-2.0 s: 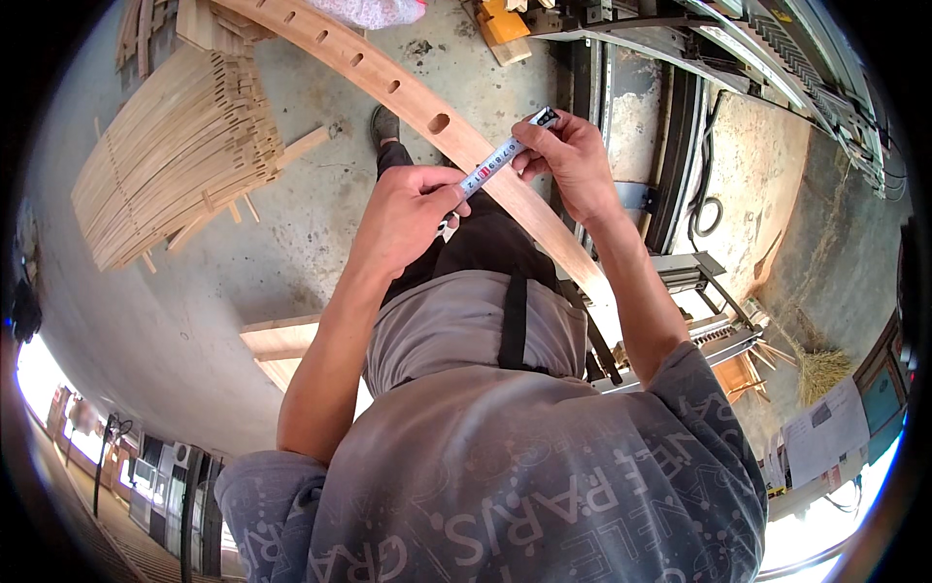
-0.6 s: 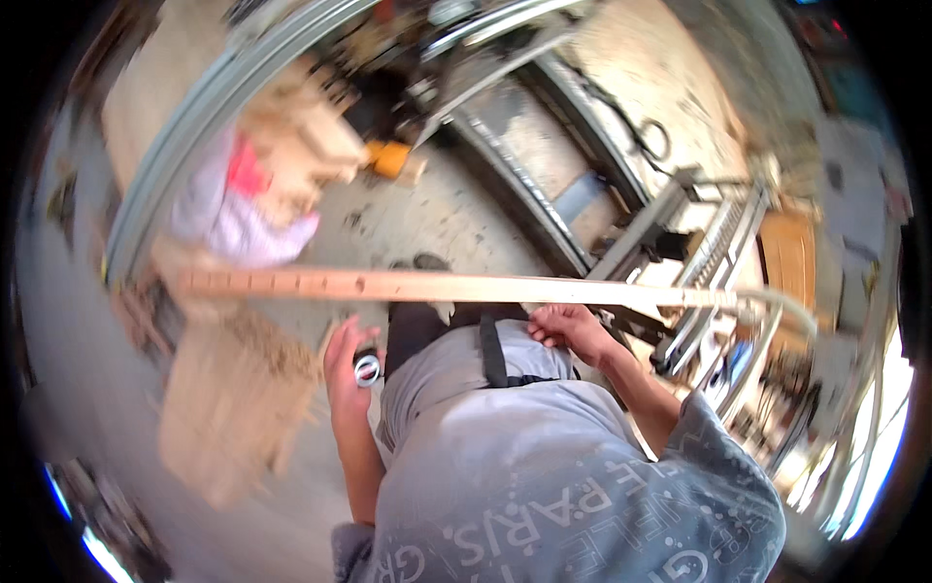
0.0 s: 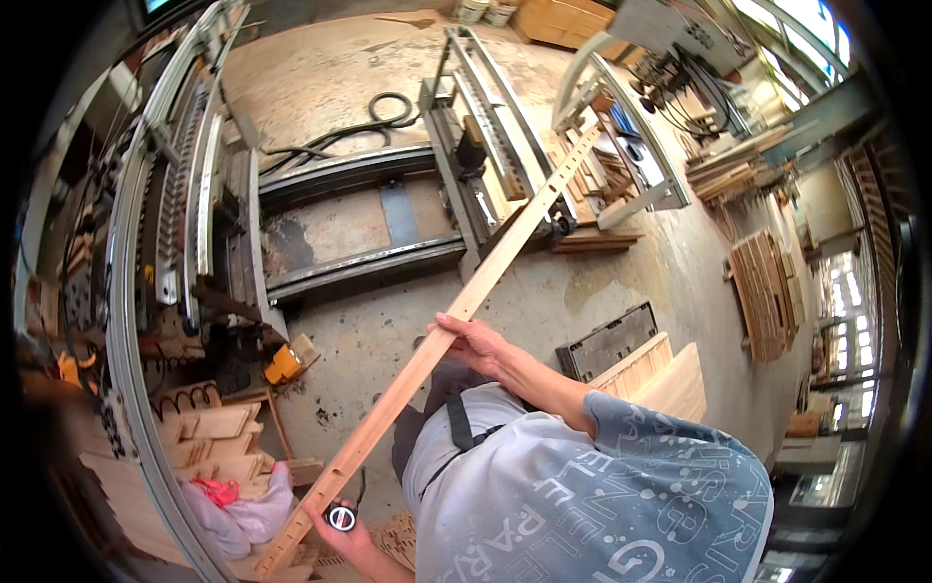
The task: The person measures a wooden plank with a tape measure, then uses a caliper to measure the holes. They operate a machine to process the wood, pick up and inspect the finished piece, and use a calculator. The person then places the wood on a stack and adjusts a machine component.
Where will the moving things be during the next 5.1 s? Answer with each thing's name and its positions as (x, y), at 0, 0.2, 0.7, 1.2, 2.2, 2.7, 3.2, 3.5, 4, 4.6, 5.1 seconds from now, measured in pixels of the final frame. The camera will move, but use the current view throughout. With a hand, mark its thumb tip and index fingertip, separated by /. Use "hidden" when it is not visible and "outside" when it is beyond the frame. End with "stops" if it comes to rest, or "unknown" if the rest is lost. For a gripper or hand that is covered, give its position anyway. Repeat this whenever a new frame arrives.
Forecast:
long wooden plank with slots: (469, 302) (529, 273) (588, 205) (533, 211) (439, 208) hidden hidden hidden hidden hidden hidden
black tape measure: (341, 517) (316, 519) (355, 360) (421, 356) (371, 343) (383, 358) (380, 352) (377, 350) stops
left hand: (302, 508)/(312, 497) (283, 508)/(289, 494) (331, 335)/(336, 331) (403, 329)/(407, 330) (373, 340)/(348, 328) (267, 366)/(276, 368) (252, 353)/(259, 350) (254, 354)/(254, 354) (250, 347)/(253, 345) (267, 341)/(269, 345) (266, 345)/(266, 350)
right hand: (442, 317)/(438, 322) (510, 278)/(501, 283) (603, 198)/(584, 201) (610, 184)/(596, 187) (359, 329)/(358, 344) (379, 361)/(378, 356) (377, 356)/(375, 352) (374, 355)/(371, 351) (373, 354)/(370, 351) stops

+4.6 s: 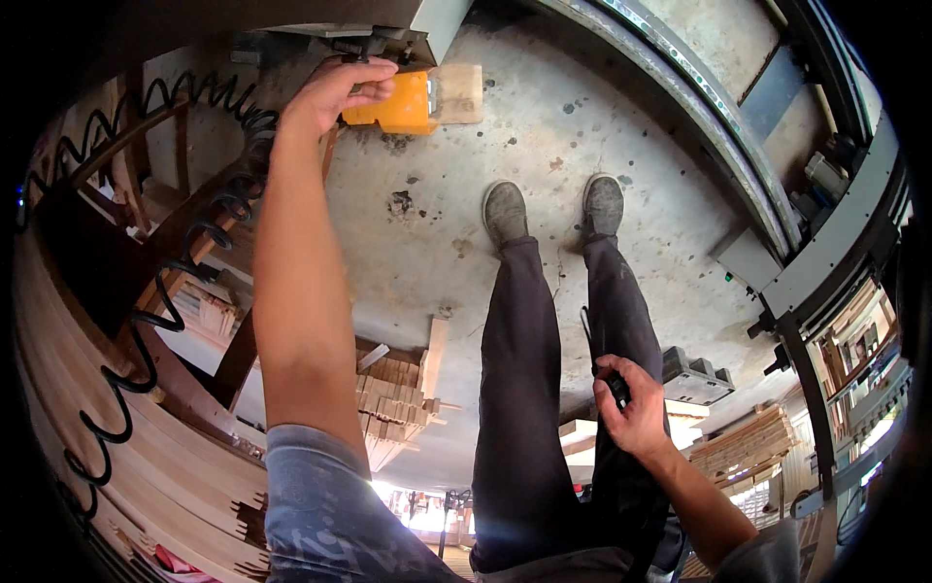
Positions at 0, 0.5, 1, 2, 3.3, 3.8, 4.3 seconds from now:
left hand: (390, 69)/(390, 71) (383, 64)/(377, 71) (372, 67)/(353, 78) (393, 64)/(397, 60) (389, 67)/(389, 68) (386, 66)/(377, 73) (386, 70)/(374, 84)

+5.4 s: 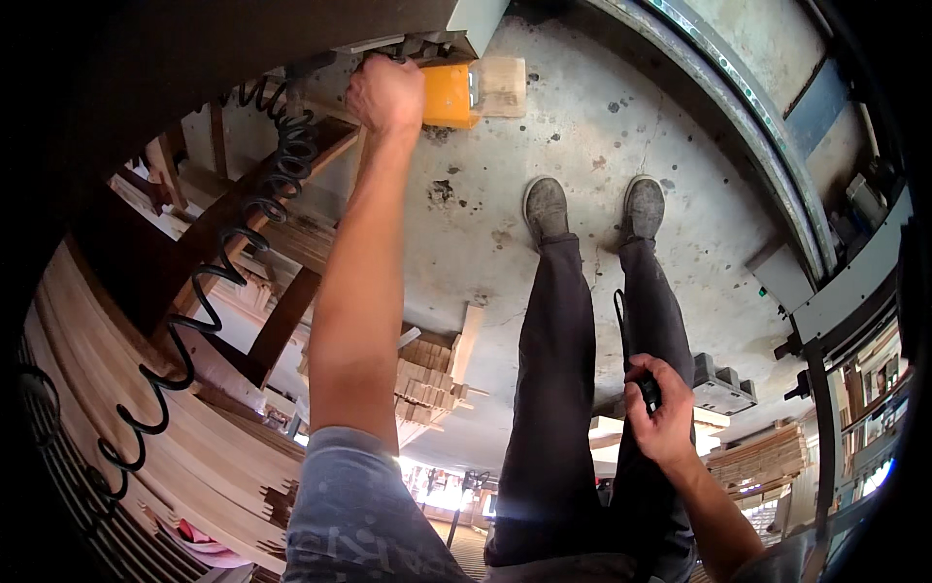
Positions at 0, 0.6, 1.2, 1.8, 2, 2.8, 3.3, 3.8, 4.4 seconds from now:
black tape measure: (648, 391) (644, 394) (648, 396) (644, 395) (637, 404) (637, 398) (637, 395) (639, 397) (640, 486)
dark metal adjustment knob: (393, 55) (397, 51) (407, 40) (392, 52) (396, 54) (401, 43) (398, 46) (383, 57) hidden
left hand: (410, 59)/(385, 74) (417, 60)/(409, 72) (435, 58)/(434, 64) (409, 57)/(387, 72) (426, 67)/(422, 71) (414, 59)/(398, 72) (418, 59)/(402, 70) (430, 78)/(385, 73) (645, 473)/(655, 443)
right hand: (635, 386)/(638, 363) (634, 386)/(638, 363) (633, 390)/(638, 367) (629, 390)/(634, 368) (626, 399)/(629, 376) (628, 394)/(630, 372) (627, 393)/(630, 370) (627, 394)/(632, 372) (673, 459)/(637, 445)

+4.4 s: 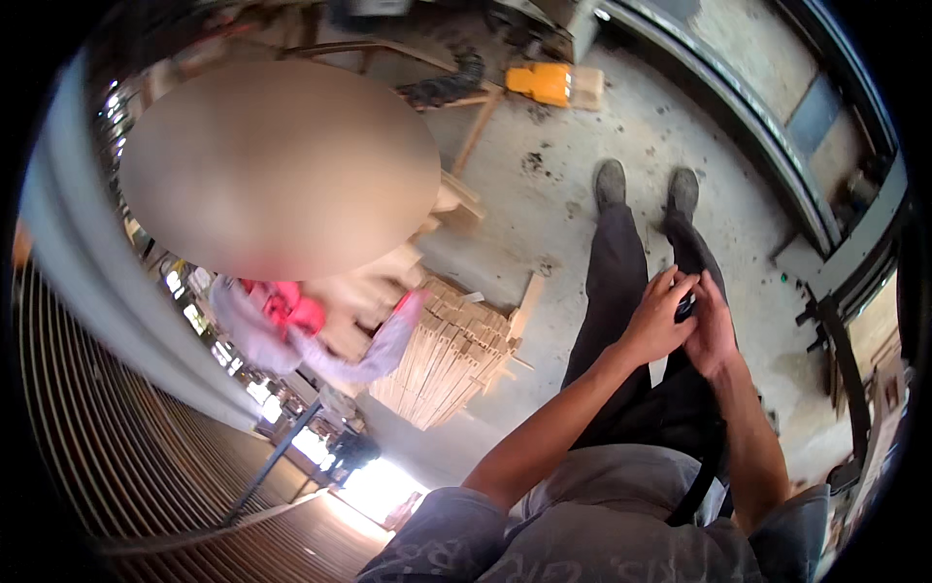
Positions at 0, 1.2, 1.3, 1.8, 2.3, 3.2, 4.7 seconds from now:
long wooden plank with slots: hidden (873, 404) (873, 404) (873, 404) (862, 402) (677, 495) outside
black tape measure: (684, 306) (314, 370) stops
left hand: (686, 311)/(689, 275) (336, 336)/(304, 344) (366, 341)/(329, 337) (581, 433)/(568, 407) (658, 503)/(659, 473) (425, 551)/(451, 524) (437, 287)/(450, 246)
right hand: (705, 276)/(676, 275) (714, 446)/(712, 435) (728, 453)/(726, 441) (833, 496)/(833, 470) unknown

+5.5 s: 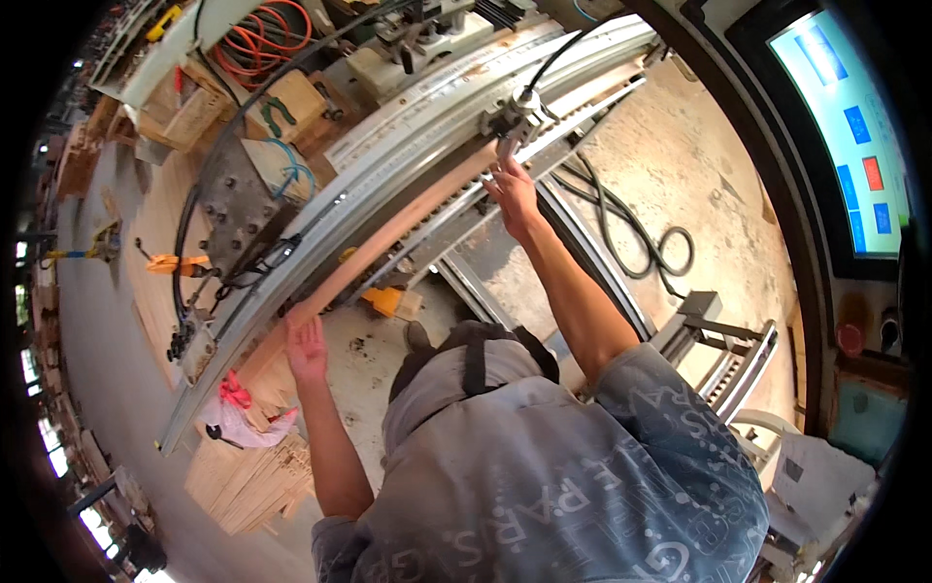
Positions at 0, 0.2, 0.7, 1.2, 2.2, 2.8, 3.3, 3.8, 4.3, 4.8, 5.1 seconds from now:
long wooden plank with slots: (422, 207) (428, 198) (429, 201) (414, 204) (408, 216) (393, 228) stops
left hand: (286, 324)/(291, 316) (279, 333)/(286, 324) (290, 320)/(295, 313) (286, 321)/(294, 315) (290, 325)/(294, 320) (415, 447)/(416, 450) (387, 432)/(385, 428) (430, 469)/(432, 473) (394, 463)/(394, 459) (413, 468)/(413, 463) (414, 474)/(416, 469)
right hand: (494, 174)/(500, 149) (488, 180)/(493, 151) (500, 164)/(500, 141) (508, 160)/(506, 144) (492, 172)/(489, 161) (575, 361)/(577, 367) (523, 278)/(520, 274) (534, 375)/(536, 377) (518, 361)/(516, 358) (510, 363)/(508, 363) (524, 366)/(521, 368)

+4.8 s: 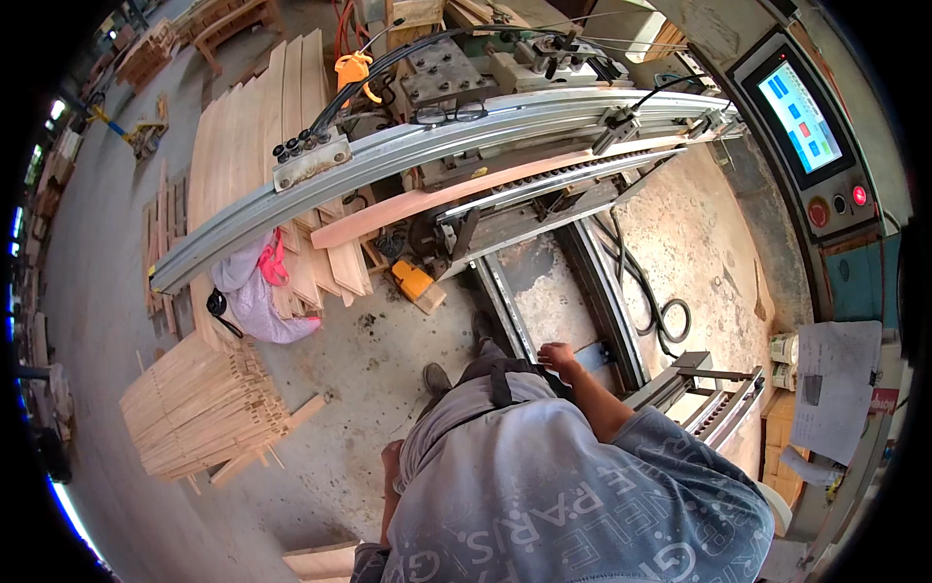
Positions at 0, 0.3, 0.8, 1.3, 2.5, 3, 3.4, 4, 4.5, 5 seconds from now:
long wooden plank with slots: (498, 176) (498, 176) (498, 176) (519, 169) (542, 275) (500, 309) (448, 378) (482, 380) (521, 292) (429, 264)
left hand: (408, 441)/(410, 435) (408, 448)/(410, 444) (395, 393)/(395, 390) (377, 255)/(385, 254) (313, 406)/(325, 361) (293, 419)/(288, 358) (269, 455)/(262, 400) (284, 444)/(299, 400) (270, 468)/(251, 445) (240, 527)/(227, 515)
right hand: (542, 343)/(538, 345) (550, 354)/(547, 356) (574, 221)/(569, 215) (557, 168)/(573, 153) (639, 198)/(634, 191) (672, 198)/(679, 192) (682, 245)/(686, 236) (662, 288)/(662, 271) (627, 256)/(571, 244) (482, 259)/(434, 277)

